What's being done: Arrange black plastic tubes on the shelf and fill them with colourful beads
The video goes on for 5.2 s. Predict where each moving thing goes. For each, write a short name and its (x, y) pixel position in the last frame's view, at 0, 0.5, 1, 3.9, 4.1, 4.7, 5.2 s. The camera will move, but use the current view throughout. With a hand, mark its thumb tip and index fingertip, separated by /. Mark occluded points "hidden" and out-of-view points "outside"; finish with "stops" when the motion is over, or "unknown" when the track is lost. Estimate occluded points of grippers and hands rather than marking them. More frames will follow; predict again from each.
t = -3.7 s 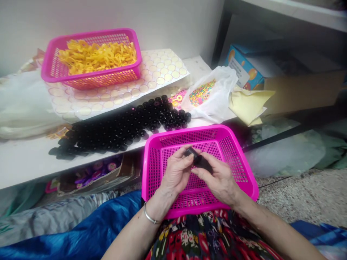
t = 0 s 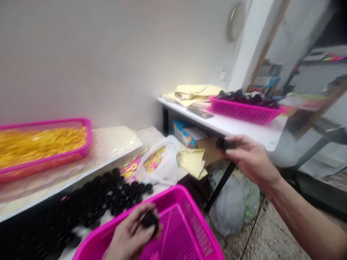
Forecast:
empty pink plastic basket: (160, 235) (160, 235) (160, 235) outside outside stops
black plastic tube: (150, 221) (158, 217) (162, 222) hidden hidden outside outside
black plastic tube: (224, 144) (175, 221) (175, 226) hidden hidden hidden hidden
open brown cardboard box: hidden hidden hidden (153, 232) (153, 232) (153, 238) (150, 241)
left hand: (157, 226)/(156, 208) (162, 222)/(160, 210) (166, 228)/(161, 212) (154, 246)/(149, 236) (153, 248)/(148, 242) outside/(120, 259) outside
right hand: (226, 149)/(228, 139) (180, 236)/(180, 213) (175, 235)/(169, 221) outside outside/(199, 256) outside outside

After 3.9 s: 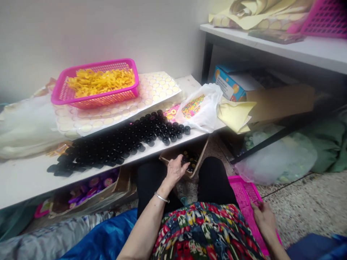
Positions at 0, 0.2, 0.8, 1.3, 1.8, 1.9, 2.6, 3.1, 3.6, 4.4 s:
empty pink plastic basket: (249, 215) (231, 187) stops
black plastic tube: hidden hidden (170, 165) (165, 166) (166, 168) (163, 168) (162, 154) (169, 130) (185, 112) (156, 143)
open brown cardboard box: (187, 157) (187, 157) (185, 161) (182, 163) (182, 157) stops
left hand: (188, 164)/(184, 158) (187, 165)/(184, 161) (170, 168)/(167, 162) (167, 170)/(163, 164) (166, 170)/(161, 164) (165, 169)/(160, 161) (165, 151)/(160, 147) (173, 128)/(169, 123) (186, 114)/(185, 110) (159, 139)/(155, 133)
right hand: (250, 201)/(248, 202) (223, 184)/(221, 181) (187, 178)/(190, 175) (185, 182)/(188, 179) (184, 112)/(187, 109) (183, 111)/(187, 108) (190, 109)/(188, 109) (184, 109)/(186, 109) (185, 107)/(182, 108) (190, 111)/(189, 112)

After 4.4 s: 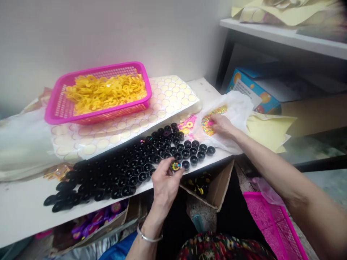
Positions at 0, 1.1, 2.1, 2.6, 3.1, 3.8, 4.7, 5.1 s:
small pink scoop: (211, 123) (206, 123) (216, 148) (215, 138) (214, 129) (208, 124) (208, 131) (207, 143)
left hand: (182, 166)/(175, 158) (179, 176)/(176, 170) (216, 173)/(213, 161) (204, 176)/(203, 167) (210, 175)/(210, 165) (206, 182)/(208, 175) (175, 192)/(175, 187) (178, 186)/(179, 183)
right hand: (212, 125)/(209, 125) (206, 126)/(205, 124) (216, 150)/(214, 152) (221, 151)/(216, 154) (214, 129)/(212, 131) (209, 127)/(206, 125) (208, 136)/(207, 131) (207, 145)/(206, 147)

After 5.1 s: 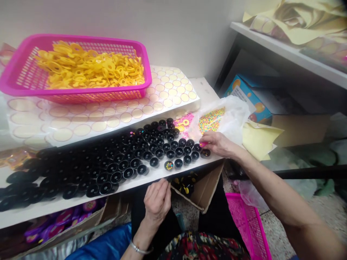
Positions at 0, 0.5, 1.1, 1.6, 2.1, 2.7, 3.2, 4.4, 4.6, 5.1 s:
small pink scoop: (203, 144) (202, 144) (203, 127) (205, 129) (207, 133) (207, 129) (204, 125) (198, 148) (197, 153) (209, 123)
left hand: (167, 187)/(170, 183) (189, 171)/(188, 164) (196, 160)/(192, 154) (196, 159)/(191, 152) (197, 159)/(191, 151) (196, 159)/(191, 151) (196, 159)/(190, 151) (194, 158)/(191, 151) (195, 158)/(191, 151) (197, 159)/(192, 152)
right hand: (203, 146)/(201, 148) (204, 145)/(202, 148) (205, 130)/(202, 131) (203, 129)/(204, 130) (207, 138)/(207, 134) (207, 131)/(205, 132) (203, 128)/(203, 126) (199, 158)/(198, 158) (199, 154)/(200, 157) (209, 125)/(207, 127)

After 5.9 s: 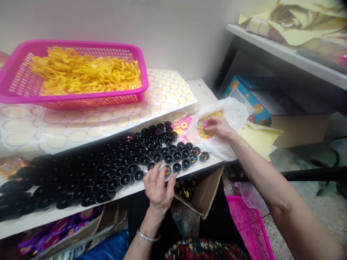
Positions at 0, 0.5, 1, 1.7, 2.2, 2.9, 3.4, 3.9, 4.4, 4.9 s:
small pink scoop: (205, 124) (196, 141) (189, 141) (199, 129) (205, 121) (189, 150) (194, 140) (200, 130) (205, 122) (190, 141)
left hand: (173, 174)/(167, 168) (175, 175)/(168, 167) (174, 176)/(166, 168) (175, 175)/(169, 168) (174, 175)/(169, 169) (175, 176)/(170, 169) (175, 176)/(169, 169) (173, 177)/(168, 170) (168, 183)/(163, 178) (166, 201)/(167, 197)
right hand: (204, 129)/(205, 125) (197, 144)/(196, 146) (196, 146)/(195, 148) (207, 123)/(203, 123) (204, 125)/(203, 122) (191, 150)/(191, 155) (189, 156)/(189, 157) (208, 126)/(205, 127) (203, 127)/(205, 124) (191, 146)/(190, 145)

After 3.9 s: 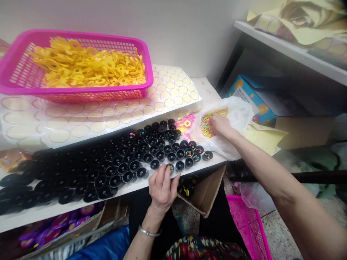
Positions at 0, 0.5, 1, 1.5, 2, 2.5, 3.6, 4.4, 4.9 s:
small pink scoop: (204, 129) (209, 121) (194, 139) (188, 141) (186, 139) hidden (193, 158) (192, 162) (196, 159)
left hand: (176, 176)/(171, 168) (171, 181)/(166, 176) (168, 199)/(169, 195) (167, 197)/(167, 194) (166, 198)/(166, 194) (165, 195)/(166, 192) (168, 185)/(167, 179) (176, 188)/(176, 184) (191, 185)/(192, 177)
right hand: (211, 125)/(208, 126) (207, 126)/(209, 123) (195, 145)/(194, 143) (192, 141)/(189, 144) (192, 144)/(189, 144) (209, 125)/(206, 126) (193, 164)/(193, 162) (197, 166)/(197, 168) (201, 160)/(198, 163)

